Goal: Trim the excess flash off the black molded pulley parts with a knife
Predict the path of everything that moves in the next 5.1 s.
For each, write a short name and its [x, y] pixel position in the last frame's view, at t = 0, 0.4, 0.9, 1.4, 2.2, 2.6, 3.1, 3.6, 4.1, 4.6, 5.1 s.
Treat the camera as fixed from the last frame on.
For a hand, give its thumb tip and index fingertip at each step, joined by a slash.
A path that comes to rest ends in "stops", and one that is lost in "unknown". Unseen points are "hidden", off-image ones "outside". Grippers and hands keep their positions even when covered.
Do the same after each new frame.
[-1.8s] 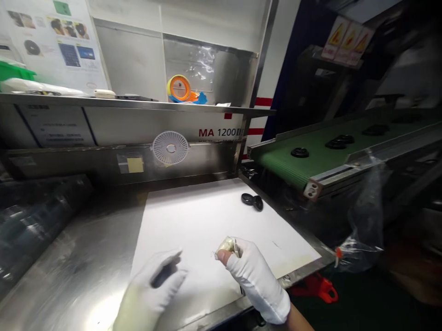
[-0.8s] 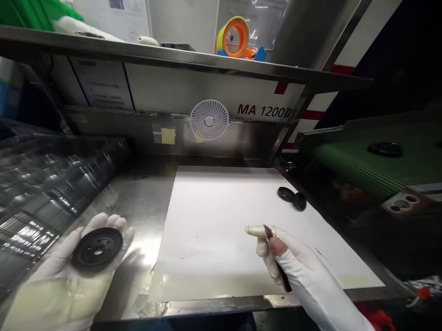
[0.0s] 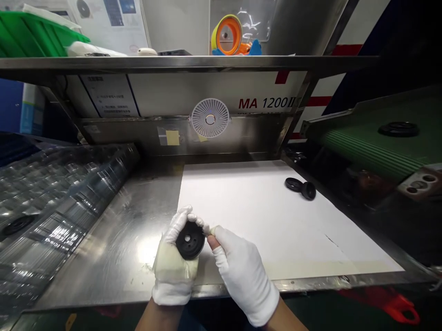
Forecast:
utility knife: hidden hidden hidden hidden [202, 240] [221, 260] [181, 286] [184, 285] [199, 270] [205, 243] [209, 240]
black molded pulley: [190, 240] [189, 238] [144, 230] [138, 220] [192, 223] [200, 264] [165, 270] [170, 267] [186, 253] [194, 233] [196, 232]
left hand: [186, 215]/[187, 209] [187, 216]/[187, 209] [144, 208]/[144, 201] [136, 202]/[135, 196] [183, 202]/[179, 195] [193, 236]/[197, 212] [156, 243]/[161, 215] [162, 238]/[162, 219] [181, 223]/[181, 214] [191, 208]/[191, 203] [194, 209]/[196, 202]
right hand: [213, 237]/[215, 247] [212, 239]/[214, 251] [170, 229]/[174, 240] [156, 234]/[157, 246] [211, 240]/[212, 248] [228, 264]/[226, 272] [191, 291]/[190, 301] [194, 291]/[195, 304] [207, 275]/[206, 287] [212, 247]/[210, 256] [216, 244]/[214, 252]

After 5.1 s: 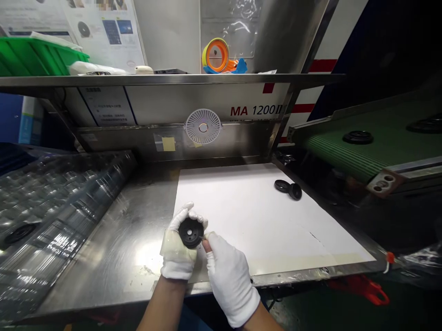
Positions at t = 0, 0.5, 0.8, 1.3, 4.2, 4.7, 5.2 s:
utility knife: [203, 239] [205, 240] [201, 245] [204, 243] hidden hidden [214, 221]
black molded pulley: [191, 233] [192, 233] [193, 233] [194, 236] hidden hidden [131, 201]
black molded pulley: [358, 137] [358, 137] [358, 137] [358, 137] [358, 137] [295, 179] [209, 238]

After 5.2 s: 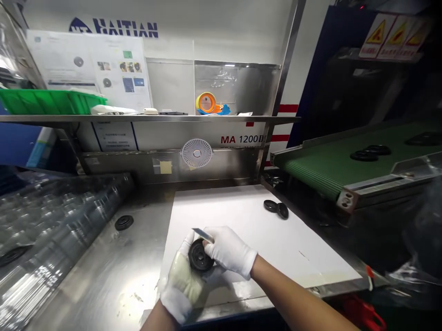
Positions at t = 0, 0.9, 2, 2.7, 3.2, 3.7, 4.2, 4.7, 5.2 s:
utility knife: [204, 236] [194, 254] [194, 258] [193, 263] [193, 259] [191, 266] [188, 270] [194, 266] [196, 263]
black molded pulley: [201, 255] [179, 260] [181, 255] [182, 256] [178, 257] [180, 260] stops
left hand: [197, 231]/[208, 232] [181, 239]/[180, 228] [178, 232]/[179, 226] [180, 235]/[178, 227] [177, 239]/[179, 229] [178, 243]/[181, 230] [179, 238]/[178, 230] stops
right hand: [209, 241]/[204, 244] [199, 257]/[203, 266] [200, 262]/[199, 270] [199, 265]/[199, 274] [197, 263]/[198, 273] [195, 268]/[196, 278] [194, 273]/[195, 285] [199, 269]/[196, 275] [200, 268]/[200, 277]

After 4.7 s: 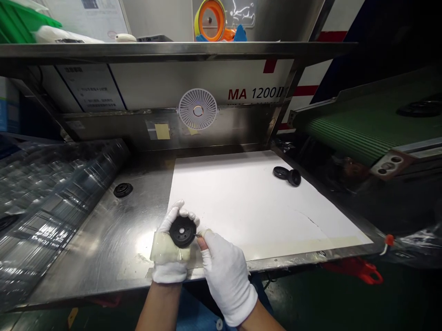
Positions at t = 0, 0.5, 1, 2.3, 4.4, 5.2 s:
utility knife: [198, 236] [200, 234] [194, 243] [192, 241] stops
black molded pulley: [182, 231] [184, 231] [183, 230] [182, 231] [173, 230] [179, 228]
left hand: [179, 209]/[181, 203] [181, 210]/[182, 204] [180, 210]/[179, 204] [178, 214]/[182, 202] [164, 203]/[166, 198] [173, 207]/[175, 196]
right hand: [203, 240]/[200, 244] [205, 238]/[204, 245] [201, 243]/[200, 252] [197, 244]/[198, 254] [192, 246]/[193, 244] [194, 246]/[196, 255]

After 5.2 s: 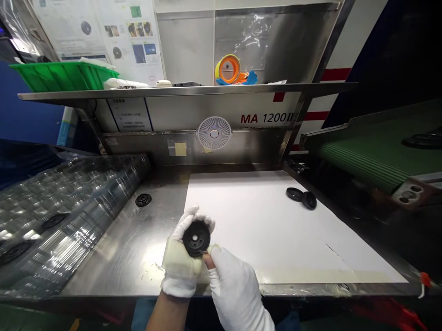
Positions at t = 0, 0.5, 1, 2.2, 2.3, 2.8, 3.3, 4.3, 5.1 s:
utility knife: [204, 253] [215, 240] [244, 233] [244, 254] [234, 254] [270, 256] [262, 289] [275, 288] [263, 283]
black molded pulley: [196, 238] [206, 225] [221, 220] [211, 234] [209, 235] [207, 245] [209, 247] [216, 251] [210, 260]
left hand: [192, 218]/[194, 209] [204, 207]/[203, 201] [220, 204]/[218, 197] [208, 217]/[206, 209] [207, 217]/[205, 208] [201, 226]/[209, 219] [204, 228]/[209, 222] [210, 235]/[214, 227] [208, 236]/[212, 232]
right hand: [210, 257]/[211, 268] [222, 242]/[222, 253] [251, 233]/[246, 249] [237, 244]/[229, 235] [232, 241]/[224, 245] [268, 232]/[264, 220] [238, 268]/[227, 267] [239, 260]/[238, 265] [229, 259]/[229, 266]

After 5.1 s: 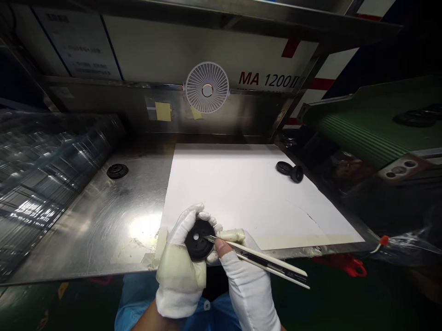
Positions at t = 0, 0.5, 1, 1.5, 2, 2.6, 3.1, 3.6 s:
utility knife: [259, 261] [260, 260] [266, 265] [266, 265] [263, 262] [260, 259] [257, 256] [253, 238]
left hand: [197, 214]/[202, 209] [198, 211]/[200, 206] [203, 209]/[202, 207] [201, 212]/[201, 210] [196, 212]/[199, 208] [196, 213]/[198, 211] [194, 213]/[197, 208] [209, 235]/[201, 221]
right hand: [221, 238]/[220, 244] [219, 236]/[220, 245] [221, 239]/[218, 248] [219, 238]/[222, 243] [217, 239]/[218, 247] [216, 236]/[216, 245] [216, 234]/[217, 245] [232, 224]/[225, 229]

